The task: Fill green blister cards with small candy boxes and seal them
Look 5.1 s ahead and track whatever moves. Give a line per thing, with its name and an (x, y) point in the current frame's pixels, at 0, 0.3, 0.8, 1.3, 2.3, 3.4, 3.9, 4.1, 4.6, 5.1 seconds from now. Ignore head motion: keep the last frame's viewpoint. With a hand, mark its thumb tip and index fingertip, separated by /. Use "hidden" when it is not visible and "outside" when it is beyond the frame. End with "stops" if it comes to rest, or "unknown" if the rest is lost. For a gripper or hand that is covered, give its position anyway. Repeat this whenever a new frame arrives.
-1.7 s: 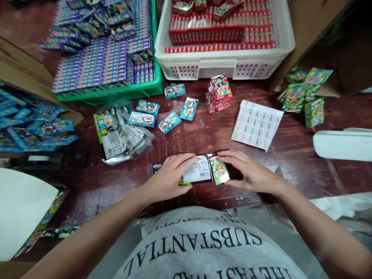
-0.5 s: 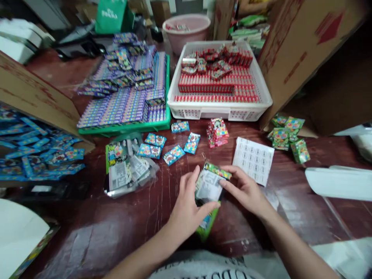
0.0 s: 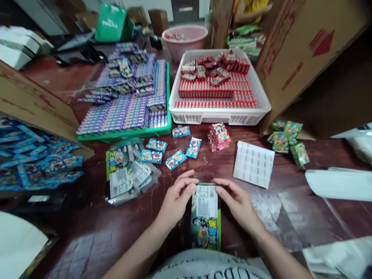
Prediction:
green blister card: (206, 215) (205, 217) (208, 215) (211, 216) (225, 217) (189, 182) (202, 219) (201, 224) (196, 226) (195, 231)
left hand: (195, 186)/(199, 185) (197, 184)/(199, 178) (206, 182)/(206, 184) (213, 183)/(212, 185) (239, 189)/(239, 186) (159, 184)/(148, 172) (197, 213)/(190, 181) (195, 217)/(194, 193) (181, 197)/(181, 186) (182, 201)/(182, 203)
right hand: (218, 190)/(214, 183) (217, 190)/(213, 178) (218, 182)/(218, 184) (237, 172)/(229, 167) (261, 184)/(245, 164) (224, 201)/(242, 172) (219, 198)/(223, 165) (215, 204)/(212, 175) (206, 199)/(221, 168) (194, 199)/(204, 166)

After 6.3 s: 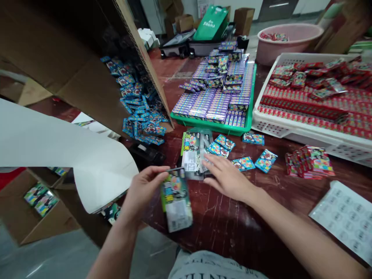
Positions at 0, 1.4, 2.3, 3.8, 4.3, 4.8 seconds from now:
green blister card: (176, 199) (164, 189) stops
green blister card: (192, 152) (240, 204) (221, 209) (221, 209) (229, 216) (221, 211)
blue candy box: (244, 164) (244, 164) (244, 164) (271, 191) (275, 201) (275, 201)
purple candy box: hidden hidden hidden (292, 213) (286, 206) (301, 217)
left hand: (170, 172)/(169, 169) (246, 192)/(244, 189) (198, 204)/(204, 193) (269, 186)/(268, 182) (242, 216)/(268, 186) (221, 226)/(241, 202)
right hand: (205, 183)/(200, 164) (252, 193)/(246, 189) (242, 148)/(236, 144) (298, 231)/(277, 196) (275, 226)/(273, 181) (285, 226)/(283, 192)

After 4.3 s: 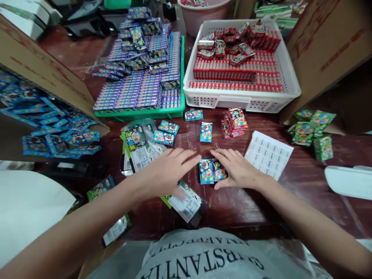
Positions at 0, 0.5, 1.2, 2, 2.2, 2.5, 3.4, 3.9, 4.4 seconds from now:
green blister card: (181, 198) (176, 197) (179, 193) (188, 188) (188, 187) (189, 188) (197, 187) stops
blue candy box: (206, 171) (206, 171) (209, 189) hidden hidden hidden hidden hidden hidden
purple candy box: (220, 170) (228, 174) (222, 188) (215, 183) (218, 183) (217, 183) (222, 184) hidden hidden
red candy box: hidden hidden hidden hidden hidden (239, 117) (241, 117) (254, 194) (249, 193)
green candy box: hidden hidden hidden hidden hidden hidden (316, 126) (276, 193) (266, 194)
left hand: (187, 195)/(202, 159) (173, 211)/(187, 182) (183, 210)/(186, 178) (192, 206)/(193, 174) (193, 204)/(195, 173) (194, 202)/(195, 170) (245, 127)/(245, 95) (253, 205)/(262, 173) (246, 206)/(254, 170)
right hand: (215, 189)/(210, 152) (221, 186)/(216, 159) (215, 203)/(202, 181) (221, 198)/(209, 174) (222, 196)/(210, 173) (217, 199)/(212, 174) (311, 122)/(315, 110) (268, 207)/(277, 194) (262, 208)/(263, 177)

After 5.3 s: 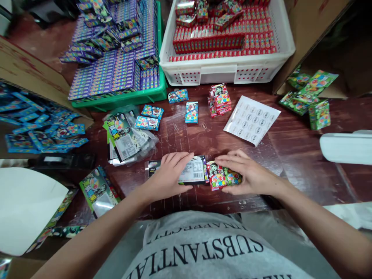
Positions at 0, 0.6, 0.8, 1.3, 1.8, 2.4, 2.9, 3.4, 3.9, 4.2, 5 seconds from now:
green blister card: (179, 170) (187, 169) (186, 164) (184, 164) (187, 164) (181, 166) (176, 173) (175, 176) (171, 173) (172, 175) (183, 171)
purple candy box: (206, 170) (213, 169) (212, 164) (211, 164) (213, 163) (228, 160) (231, 163) (215, 163) (207, 166) (208, 173) hidden
red candy box: (216, 175) (222, 165) (225, 159) (227, 148) stops
green candy box: (232, 177) (239, 166) (242, 161) (243, 156) stops
left hand: (190, 184)/(196, 156) (198, 187)/(202, 155) (196, 184)/(199, 151) (194, 180)/(201, 155) (197, 180)/(201, 152) (192, 176)/(197, 151) (194, 185)/(195, 158) (192, 186)/(194, 160) (190, 184)/(192, 158) (189, 185)/(194, 162) (196, 185)/(199, 156)
right hand: (226, 190)/(215, 163) (230, 180)/(221, 151) (233, 177)/(226, 147) (225, 180)/(214, 165) (225, 177)/(217, 163) (235, 158)/(240, 167) (222, 179)/(217, 150) (216, 177)/(218, 144) (208, 178)/(208, 154) (214, 169)/(211, 163) (213, 187)/(208, 164)

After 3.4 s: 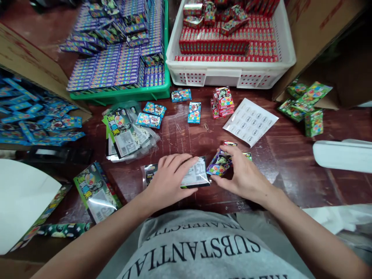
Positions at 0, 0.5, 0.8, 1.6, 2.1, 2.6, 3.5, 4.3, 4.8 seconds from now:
green blister card: (179, 174) (176, 171) (176, 173) (186, 170) (178, 167) (179, 168) (183, 168) (188, 166) (202, 162)
purple candy box: (219, 164) (210, 166) (211, 173) hidden hidden hidden hidden hidden hidden
red candy box: (230, 146) (230, 146) (230, 146) (230, 146) (230, 146) (222, 151) (212, 166) hidden hidden
green candy box: (247, 157) (247, 157) (247, 157) (247, 157) (246, 163) (237, 158) (220, 168) (221, 164) (215, 134)
left hand: (194, 185)/(197, 159) (191, 183)/(195, 157) (191, 184)/(198, 162) (197, 184)/(202, 156) (190, 184)/(197, 156) (192, 184)/(199, 158) (195, 184)/(199, 156) (200, 180)/(204, 154) (208, 157)/(196, 135)
right hand: (218, 177)/(223, 145) (211, 178)/(212, 154) (217, 169)/(214, 163) (215, 187)/(212, 164) (246, 177)/(243, 145) (226, 167)/(226, 144) (212, 180)/(205, 153) (221, 177)/(215, 155) (221, 149)/(218, 134)

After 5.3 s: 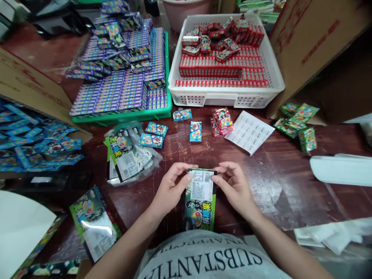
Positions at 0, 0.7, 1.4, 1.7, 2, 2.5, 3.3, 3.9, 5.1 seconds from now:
green blister card: (200, 199) (199, 201) (197, 194) (202, 191) (209, 195) (209, 195) (209, 195) (209, 195) (199, 198)
white sticker sheet: (249, 133) (249, 133) (248, 131) (245, 133) (257, 158) (250, 165) (245, 163) (243, 160) (226, 156)
left hand: (192, 176)/(192, 171) (194, 171)/(195, 169) (192, 169)/(194, 167) (199, 163)/(201, 162) (264, 154)/(272, 119) (250, 140)/(243, 134) (234, 137)/(227, 146) (233, 140)/(229, 143) (193, 171)/(196, 171)
right hand: (217, 179)/(221, 167) (209, 176)/(208, 173) (241, 149)/(240, 138) (258, 132)/(264, 123) (287, 154)/(282, 157) (284, 148)/(278, 154) (281, 150)/(276, 149) (270, 148)/(268, 156) (231, 167)/(234, 140)

